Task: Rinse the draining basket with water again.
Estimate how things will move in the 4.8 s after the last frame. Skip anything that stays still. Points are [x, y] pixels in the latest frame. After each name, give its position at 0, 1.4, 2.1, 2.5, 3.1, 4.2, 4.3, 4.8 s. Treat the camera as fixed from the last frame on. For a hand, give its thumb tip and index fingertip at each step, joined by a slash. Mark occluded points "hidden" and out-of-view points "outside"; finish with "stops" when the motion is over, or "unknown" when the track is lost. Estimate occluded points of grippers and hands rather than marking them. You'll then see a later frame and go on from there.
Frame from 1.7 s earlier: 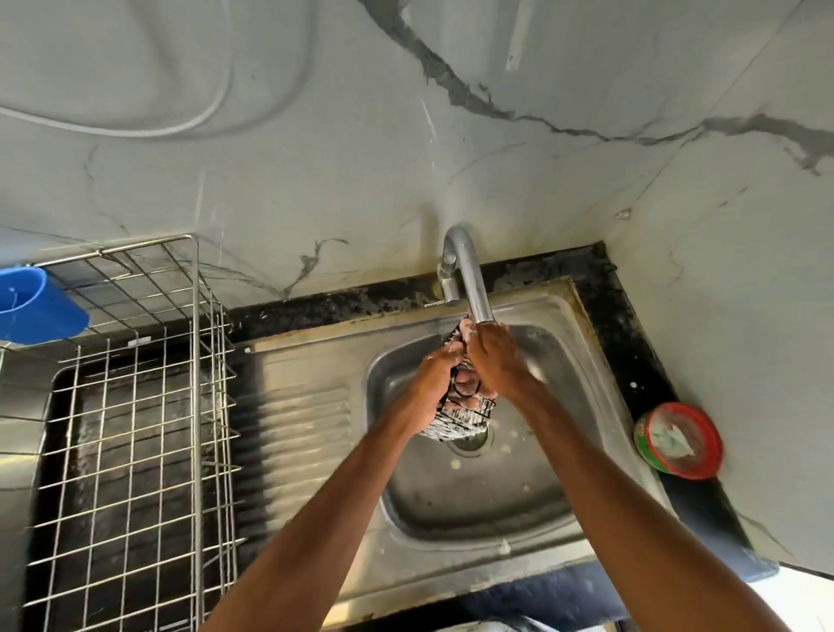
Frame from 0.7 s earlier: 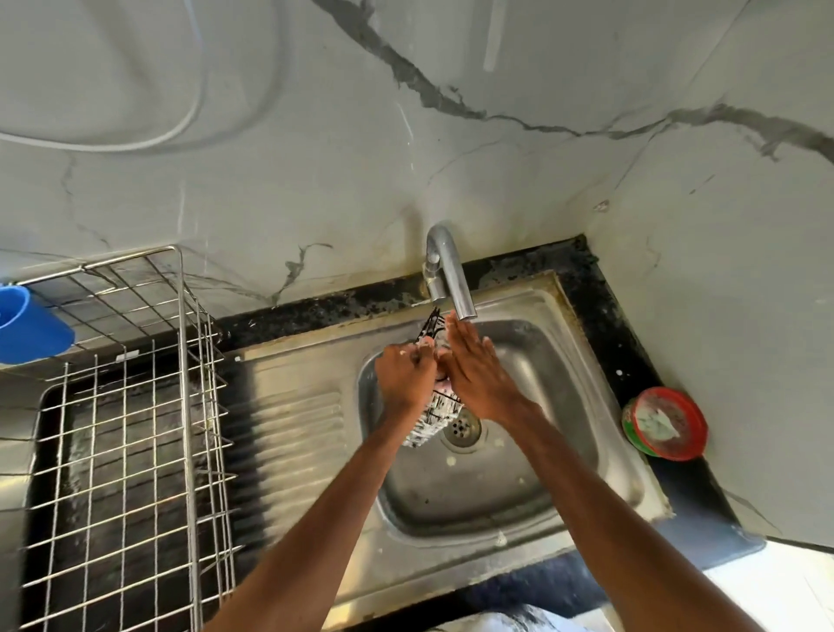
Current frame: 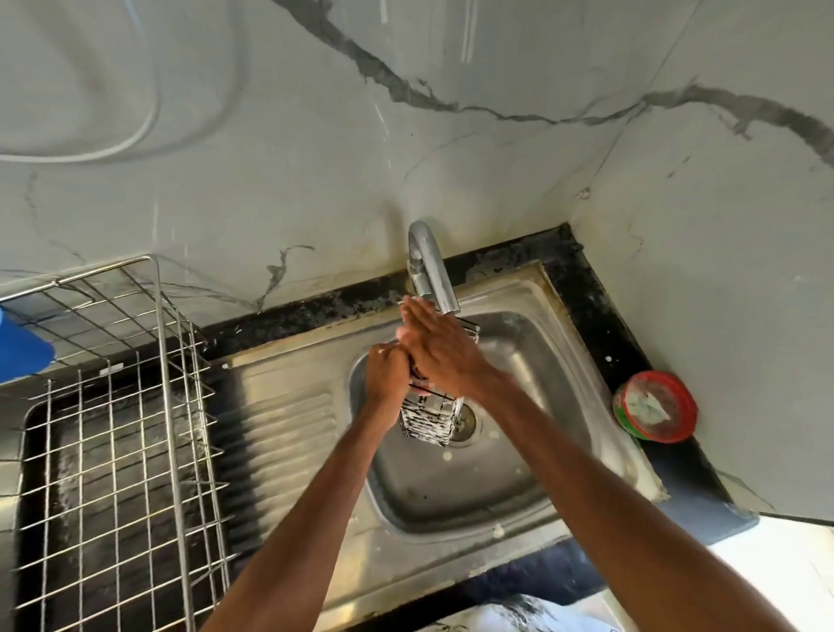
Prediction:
small black wire draining basket: [434, 397] [425, 369] [431, 377] [432, 373] [452, 373] [478, 406] [480, 400] [465, 382]
left hand: [400, 351]/[422, 360] [391, 337]/[410, 351] [403, 320]/[419, 332] [408, 311]/[420, 324] [453, 316]/[437, 343] [460, 321]/[453, 315] [439, 325]/[433, 315] [423, 339]/[438, 330]
right hand: [406, 332]/[404, 306] [418, 386]/[434, 346] [441, 345]/[446, 315] [453, 394]/[439, 348] [459, 336]/[466, 332] [481, 351]/[469, 359] [483, 351]/[470, 356] [492, 347]/[478, 349]

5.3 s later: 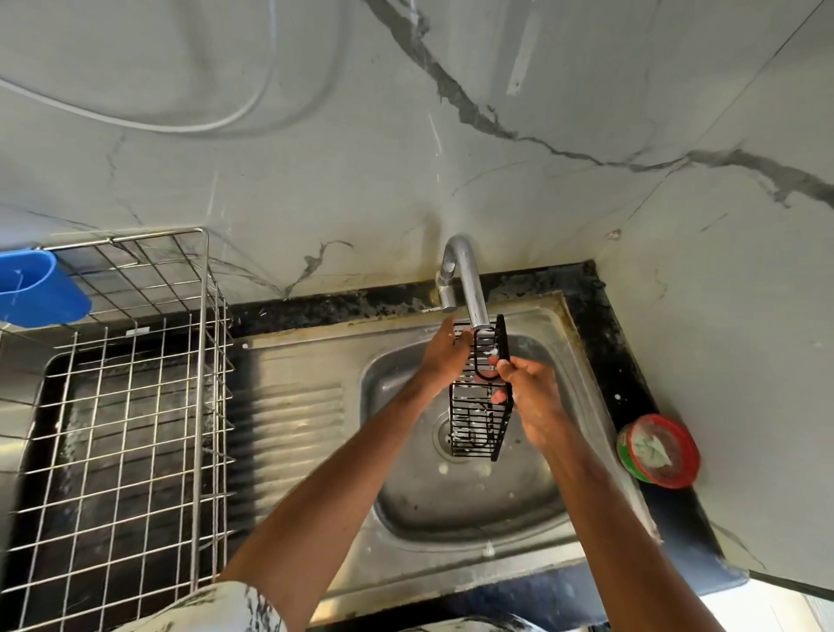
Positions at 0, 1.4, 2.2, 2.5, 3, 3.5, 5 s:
small black wire draining basket: [480, 395] [482, 408] [485, 396] [475, 385] [453, 383] [438, 397] [425, 379]
left hand: [471, 325]/[460, 311] [473, 349]/[461, 322] [465, 319]/[466, 323] [452, 346]/[446, 324] [445, 325]/[433, 341] [437, 340]/[445, 365] [396, 354]/[401, 360]
right hand: [501, 366]/[488, 364] [489, 366]/[476, 367] [508, 365]/[493, 366] [507, 361]/[493, 362] [478, 340]/[470, 353] [446, 303]/[463, 318] [427, 376]/[450, 333]

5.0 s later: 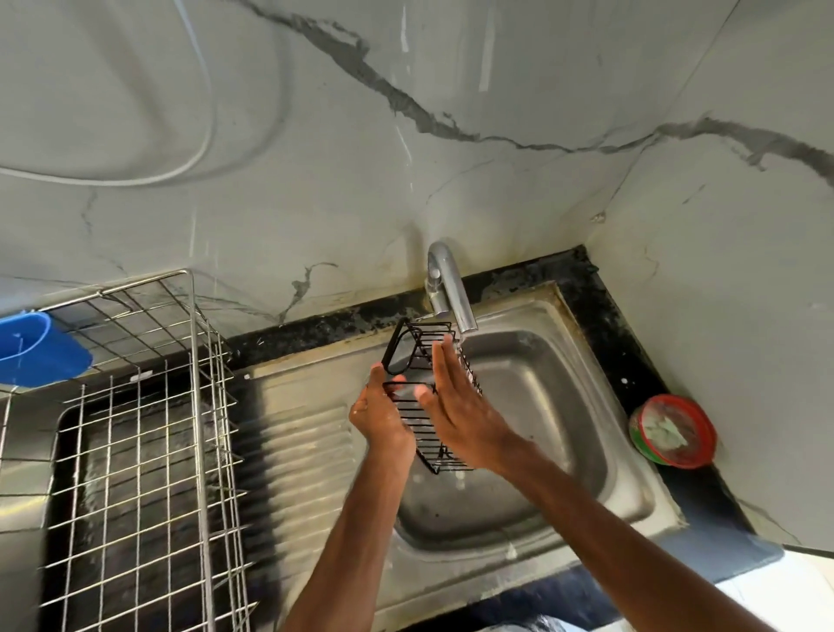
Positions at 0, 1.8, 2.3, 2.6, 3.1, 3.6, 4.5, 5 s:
small black wire draining basket: [424, 388] [440, 369] [429, 368] [443, 368] [459, 358] [468, 364] [431, 367] [433, 372]
left hand: [392, 367]/[397, 373] [385, 368]/[396, 372] [375, 369]/[382, 379] [371, 378]/[385, 386] [389, 356]/[398, 371] [395, 358]/[402, 371] [382, 355]/[383, 367] [383, 354]/[389, 366]

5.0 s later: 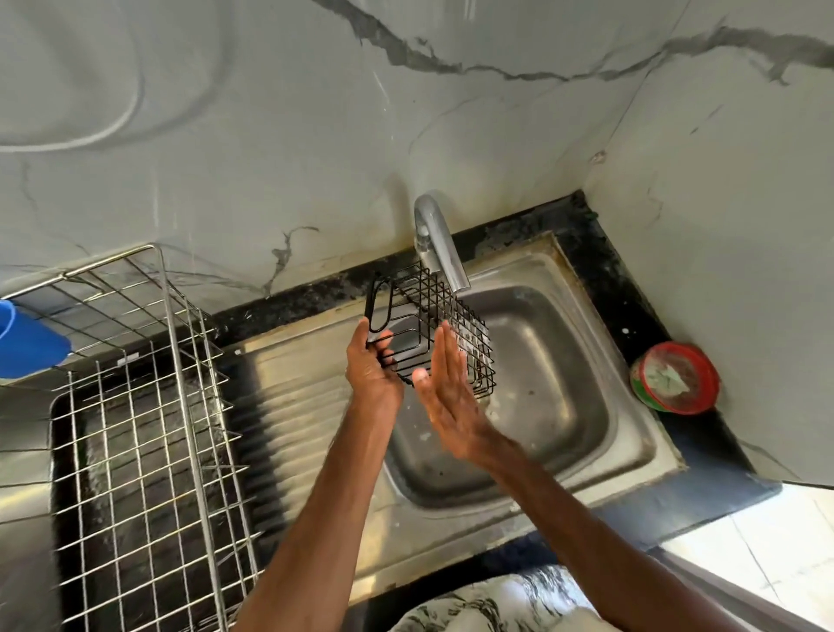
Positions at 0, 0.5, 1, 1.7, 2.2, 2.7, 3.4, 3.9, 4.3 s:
small black wire draining basket: [427, 335] [423, 331] [415, 339] [411, 325] [416, 321] [412, 318] [404, 330] [409, 330] [427, 349]
left hand: [374, 320]/[381, 332] [363, 322]/[367, 337] [348, 346]/[357, 360] [348, 330]/[355, 345] [345, 326]/[349, 343] [352, 327]/[359, 349] [348, 339]/[359, 349] [338, 349]/[347, 369] [358, 363]/[373, 360]
right hand: [422, 369]/[440, 326] [452, 360]/[455, 335] [421, 374]/[434, 327] [433, 296]/[432, 300] [435, 383]/[460, 341] [421, 274]/[452, 260] [455, 314]/[463, 299] [468, 316]/[465, 327] [487, 337]/[481, 345]

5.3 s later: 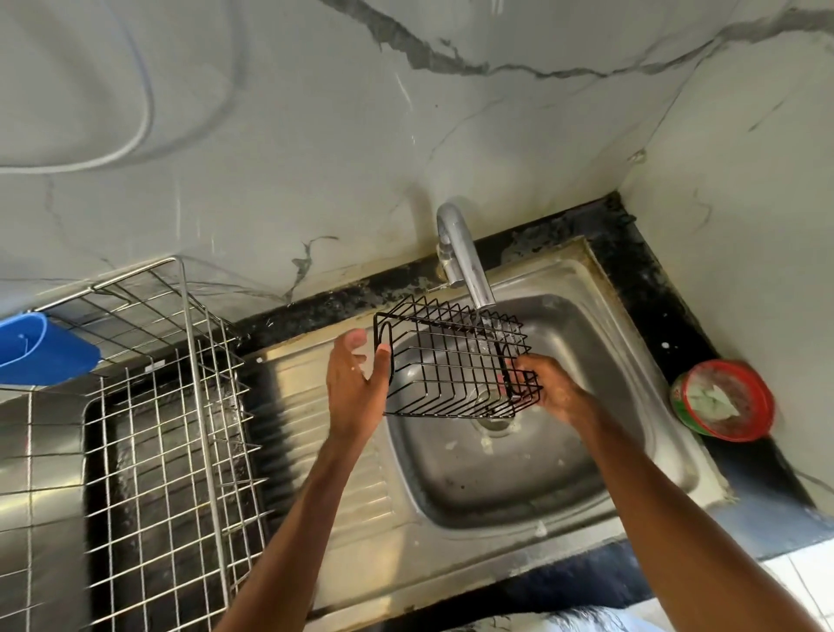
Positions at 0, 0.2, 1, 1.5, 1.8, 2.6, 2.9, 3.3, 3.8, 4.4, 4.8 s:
small black wire draining basket: [456, 358] [458, 354] [452, 374] [436, 384] [441, 380] [458, 366] [452, 383] [457, 391] [449, 389] [464, 371] [452, 366]
left hand: [383, 348]/[368, 337] [412, 331]/[392, 327] [411, 371]/[394, 365] [423, 361]/[397, 359] [416, 363]/[412, 368] [423, 358]/[418, 362] [422, 368]/[417, 371] [430, 373]/[427, 374] [420, 372]/[410, 368] [449, 354]/[443, 349] [435, 348]/[431, 345]
right hand: [512, 366]/[505, 374] [510, 363]/[505, 369] [503, 366]/[499, 354] [430, 391]/[439, 346] [447, 385]/[454, 339] [466, 382]/[472, 335] [455, 371]/[462, 327] [468, 364]/[486, 327] [494, 366]/[505, 343] [495, 338]/[510, 333] [474, 343]/[479, 312]

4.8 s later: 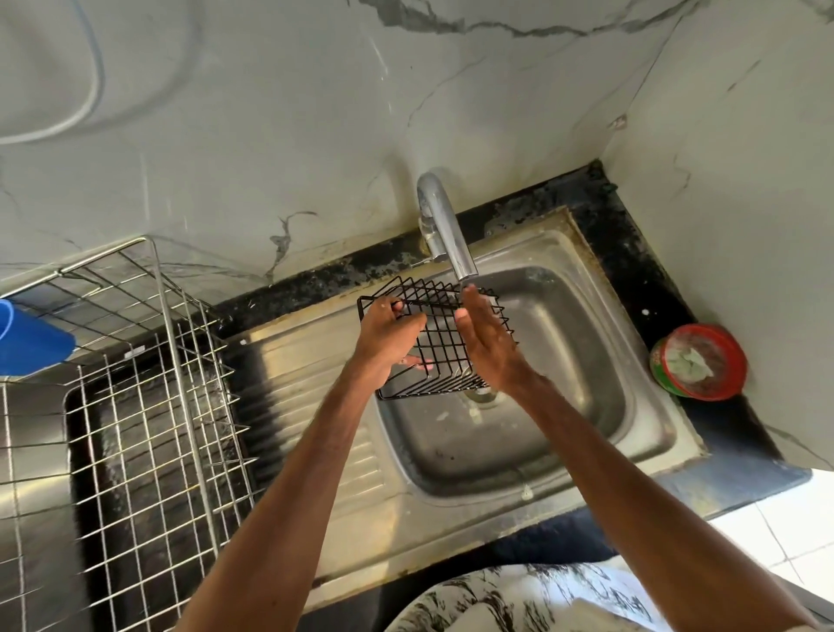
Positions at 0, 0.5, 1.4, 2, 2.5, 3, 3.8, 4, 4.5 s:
small black wire draining basket: [437, 339] [433, 341] [418, 343] [412, 343] [418, 342] [414, 345] [452, 340] [453, 329] [462, 322]
left hand: [419, 322]/[415, 319] [412, 329]/[402, 322] [397, 331]/[384, 327] [379, 339]/[372, 339] [384, 332]/[376, 333] [392, 330]/[387, 331] [417, 371]/[416, 337] [420, 350]/[428, 334] [391, 297]/[409, 319]
right hand: [458, 315]/[462, 285] [469, 329]/[471, 293] [455, 319]/[462, 295] [449, 351]/[450, 317] [444, 347]/[446, 306] [437, 299]/[455, 280] [486, 308]/[498, 282] [493, 313]/[502, 282] [510, 300]/[514, 277]

